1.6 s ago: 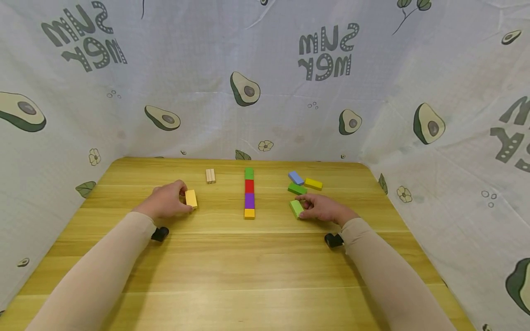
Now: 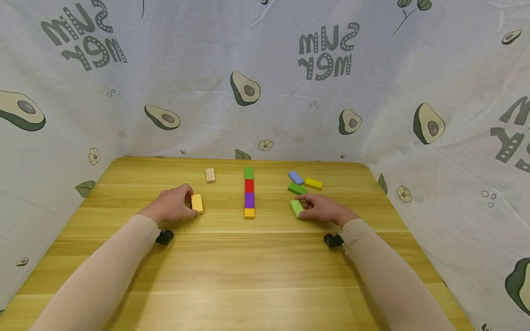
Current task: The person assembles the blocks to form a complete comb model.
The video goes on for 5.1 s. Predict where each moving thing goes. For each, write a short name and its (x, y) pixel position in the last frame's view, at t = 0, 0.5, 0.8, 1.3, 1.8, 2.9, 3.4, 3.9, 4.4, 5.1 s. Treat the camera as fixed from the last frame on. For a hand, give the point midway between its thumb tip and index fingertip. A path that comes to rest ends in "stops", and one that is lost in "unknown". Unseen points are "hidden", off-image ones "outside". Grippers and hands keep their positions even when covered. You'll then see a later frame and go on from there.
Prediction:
pale yellow-orange block: (197, 203) (201, 204) (203, 205) (205, 207) (206, 209) (208, 212) (211, 213) (218, 216) (231, 222) (242, 230)
left hand: (204, 207) (208, 208) (210, 209) (212, 210) (213, 213) (216, 215) (218, 216) (225, 220) (238, 227) (249, 237)

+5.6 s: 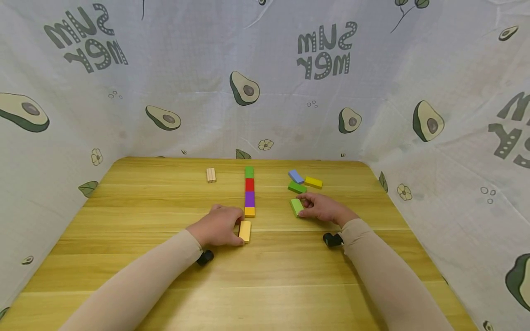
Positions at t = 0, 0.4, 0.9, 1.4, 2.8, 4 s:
left hand: (252, 237) (254, 237) (256, 235) (258, 233) (258, 228) (258, 228)

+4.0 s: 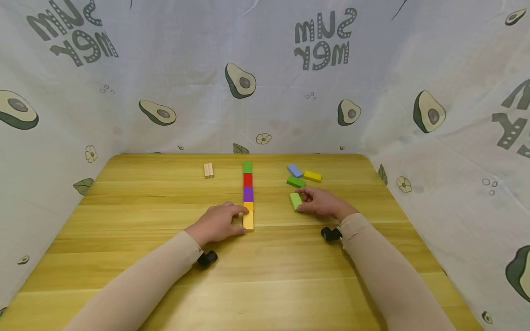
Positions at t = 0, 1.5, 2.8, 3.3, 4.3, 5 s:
natural wood block: (208, 170) (208, 170) (211, 171) (210, 174) (213, 175) (244, 233)
left hand: (257, 224) (223, 181) (219, 174) (217, 176) (221, 177) (254, 235)

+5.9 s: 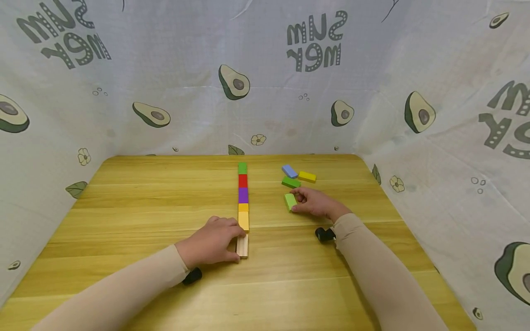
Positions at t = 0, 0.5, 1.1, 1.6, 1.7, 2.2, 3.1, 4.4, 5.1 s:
light green block: (291, 202) (291, 202) (291, 201) (291, 201) (291, 201) (290, 201) (291, 202) (290, 199) (273, 169)
left hand: (253, 251) (251, 248) (251, 247) (255, 231) (256, 224) (254, 211) unknown
right hand: (300, 202) (300, 202) (300, 203) (300, 203) (300, 203) (301, 202) (300, 202) (302, 201) (286, 169)

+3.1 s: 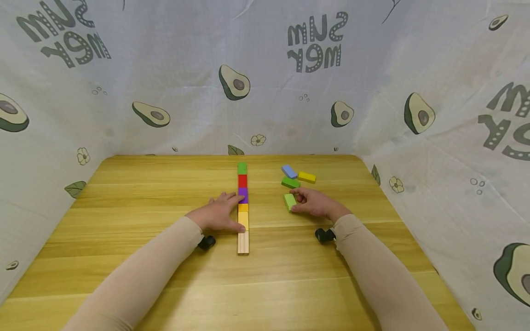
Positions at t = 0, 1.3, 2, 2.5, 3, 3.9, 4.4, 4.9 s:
light green block: (291, 202) (290, 200) (273, 169) (259, 167) (256, 167) stops
right hand: (299, 202) (302, 201) (286, 170) (274, 166) (271, 166) (269, 166) stops

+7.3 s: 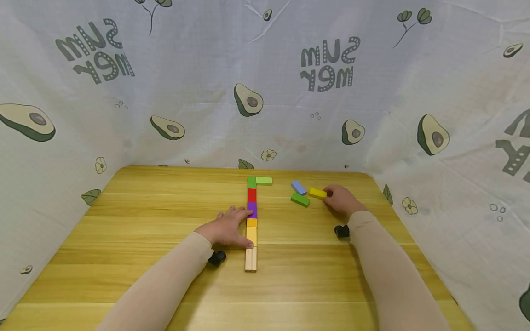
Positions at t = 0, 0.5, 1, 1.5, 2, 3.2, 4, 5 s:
bright yellow block: (318, 193) (312, 185) (286, 184) (270, 191) (265, 190) stops
right hand: (334, 196) (327, 188) (301, 186) (285, 191) (280, 191) (279, 191) (311, 194) (311, 201)

